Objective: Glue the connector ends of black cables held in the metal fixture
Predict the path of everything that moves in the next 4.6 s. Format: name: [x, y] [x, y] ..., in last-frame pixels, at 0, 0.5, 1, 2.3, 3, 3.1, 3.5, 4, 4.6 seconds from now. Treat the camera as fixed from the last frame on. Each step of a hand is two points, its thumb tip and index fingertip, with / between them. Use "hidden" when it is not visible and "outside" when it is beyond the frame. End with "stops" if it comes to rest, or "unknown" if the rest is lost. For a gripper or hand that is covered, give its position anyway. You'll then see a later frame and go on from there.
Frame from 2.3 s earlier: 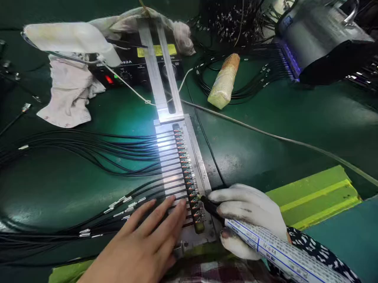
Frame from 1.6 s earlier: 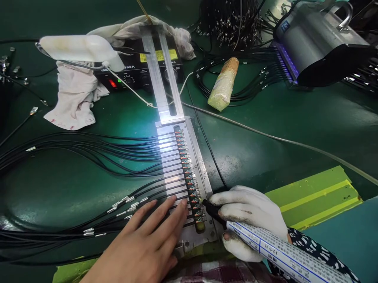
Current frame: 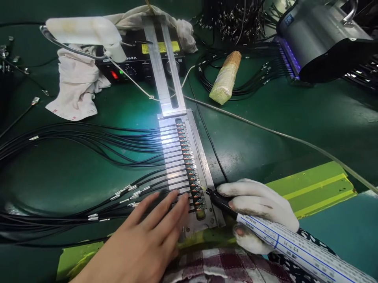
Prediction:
glue dispenser pen: [281, 239] [279, 243] [280, 244] [277, 240] [281, 256] [281, 254] [280, 251] [283, 256] [282, 254]
left hand: [182, 239]/[189, 217] [184, 241]/[192, 217] [186, 241]/[192, 217] [187, 240]/[192, 215] [188, 250]/[193, 222] [186, 248]/[192, 223] [188, 247]/[194, 221] [184, 245]/[195, 221] [188, 243]/[194, 218]
right hand: [232, 223]/[227, 211] [225, 220]/[221, 209] [225, 223]/[223, 211] [225, 221]/[223, 209] [229, 236]/[226, 223] [229, 232]/[226, 220] [229, 229]/[224, 218] [232, 232]/[227, 222] [230, 229]/[225, 220]

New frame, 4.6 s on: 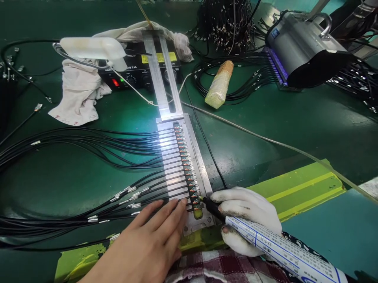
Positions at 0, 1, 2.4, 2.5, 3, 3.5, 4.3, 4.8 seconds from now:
glue dispenser pen: [272, 243] [275, 253] [276, 253] [276, 252] [283, 260] [280, 263] stops
left hand: [186, 241]/[192, 218] [186, 245]/[190, 219] [184, 245]/[192, 219] [184, 245]/[193, 219] [183, 249]/[193, 221] [184, 254]/[196, 230] stops
right hand: [225, 224]/[220, 215] [227, 234]/[223, 224] [230, 232]/[225, 223] [229, 232]/[226, 224] [233, 244]/[229, 229] [231, 243]/[226, 230] [231, 247]/[227, 236] [233, 247]/[227, 235]

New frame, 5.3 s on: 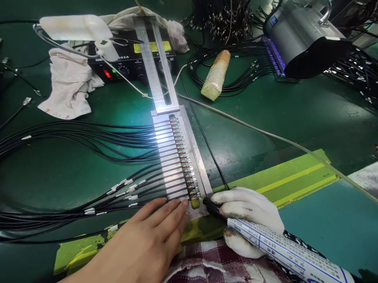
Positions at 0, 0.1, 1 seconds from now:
glue dispenser pen: [273, 244] [273, 244] [318, 142]
left hand: [179, 243]/[193, 219] [179, 243]/[193, 218] [194, 159]/[203, 143]
right hand: [224, 230]/[221, 218] [224, 230]/[221, 217] [306, 129]/[280, 130]

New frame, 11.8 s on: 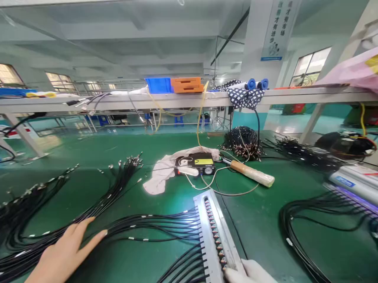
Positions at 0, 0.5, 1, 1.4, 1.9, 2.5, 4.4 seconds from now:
metal fixture with hinged lid: hidden [212, 235] [215, 223] [211, 208] [214, 216] [221, 248] [221, 248]
bunch of black cables: hidden [139, 215] [139, 215] [139, 215] [139, 215] [154, 221] [121, 229]

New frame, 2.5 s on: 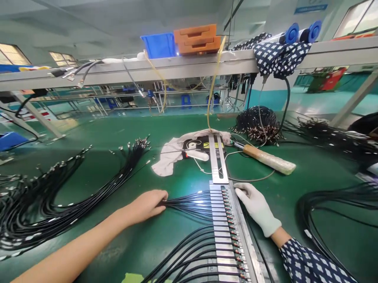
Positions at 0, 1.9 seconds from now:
bunch of black cables: [162, 204] [131, 209]

